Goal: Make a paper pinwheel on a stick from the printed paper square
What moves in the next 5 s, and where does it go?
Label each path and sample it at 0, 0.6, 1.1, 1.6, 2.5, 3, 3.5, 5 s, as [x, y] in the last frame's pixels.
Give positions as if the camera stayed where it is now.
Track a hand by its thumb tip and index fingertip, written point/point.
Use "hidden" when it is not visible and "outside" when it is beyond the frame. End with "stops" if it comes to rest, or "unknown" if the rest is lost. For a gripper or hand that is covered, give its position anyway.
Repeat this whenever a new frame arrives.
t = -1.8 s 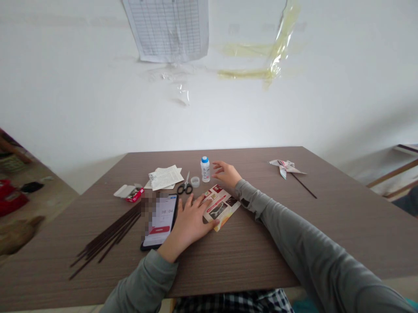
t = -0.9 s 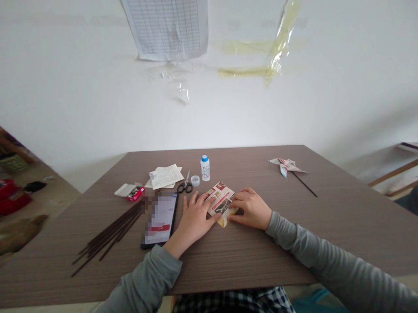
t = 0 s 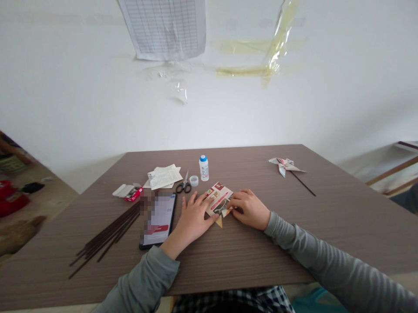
left hand: [215, 215]/[215, 198] [214, 215]/[215, 202] [214, 215]/[218, 197] [214, 215]/[220, 204] [217, 215]/[221, 205] [216, 216]/[220, 202] [216, 215]/[220, 204] [216, 216]/[219, 200]

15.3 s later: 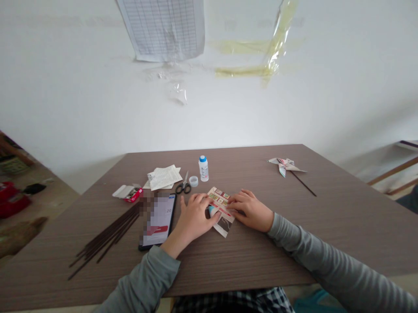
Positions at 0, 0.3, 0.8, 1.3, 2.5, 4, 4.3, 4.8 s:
white glue bottle with blue top: [204, 169] [204, 169] [204, 169] [204, 169] [204, 169] [203, 169] [213, 170] [231, 177]
left hand: [217, 213]/[216, 203] [214, 214]/[216, 202] [213, 213]/[220, 208] [213, 213]/[220, 208] [212, 213]/[215, 201] [203, 220]/[208, 203] [208, 219]/[210, 203] [211, 219]/[212, 204]
right hand: [230, 212]/[223, 211] [230, 212]/[224, 212] [231, 211]/[223, 209] [229, 211]/[220, 209] [228, 212]/[220, 208] [199, 174]/[200, 166] [209, 174]/[213, 162] [227, 181]/[238, 174]

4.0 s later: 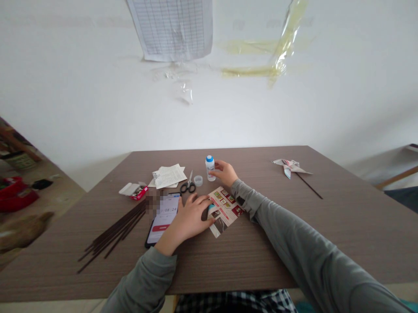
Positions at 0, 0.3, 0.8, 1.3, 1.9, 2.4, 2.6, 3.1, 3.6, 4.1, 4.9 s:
printed paper square: [221, 209] [223, 208] [225, 207] [226, 208] [226, 207] [227, 206] [228, 206] stops
white glue bottle with blue top: [210, 169] [222, 169] [240, 177] [240, 178] [241, 177] [242, 182] [242, 181] [237, 188] [235, 190] [235, 191] [241, 183]
left hand: [211, 219]/[215, 202] [216, 218]/[217, 202] [219, 218]/[219, 204] [219, 218]/[219, 203] [220, 218]/[219, 202] [222, 216]/[221, 200] [223, 218]/[222, 202] stops
right hand: [206, 173]/[207, 165] [216, 173]/[221, 162] [234, 180]/[245, 174] [239, 183]/[234, 178] [245, 184]/[231, 177] [241, 185]/[233, 172] [232, 189]/[233, 184] [227, 197]/[235, 198] [225, 200]/[231, 199] [226, 199]/[230, 198] [231, 190]/[229, 182]

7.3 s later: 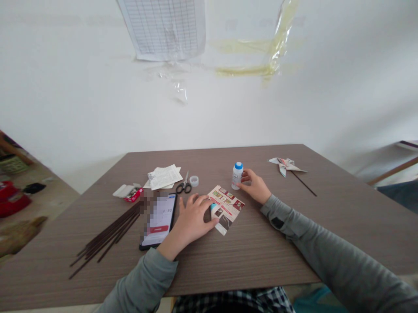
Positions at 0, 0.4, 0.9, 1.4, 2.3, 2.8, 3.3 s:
white glue bottle with blue top: [237, 176] [232, 175] [206, 170] [202, 171] stops
right hand: [233, 184]/[237, 174] [229, 183]/[230, 174] [205, 179]/[205, 168] [201, 179]/[201, 169] [225, 203]/[222, 202] [222, 223]/[223, 218] [221, 228]/[224, 219]

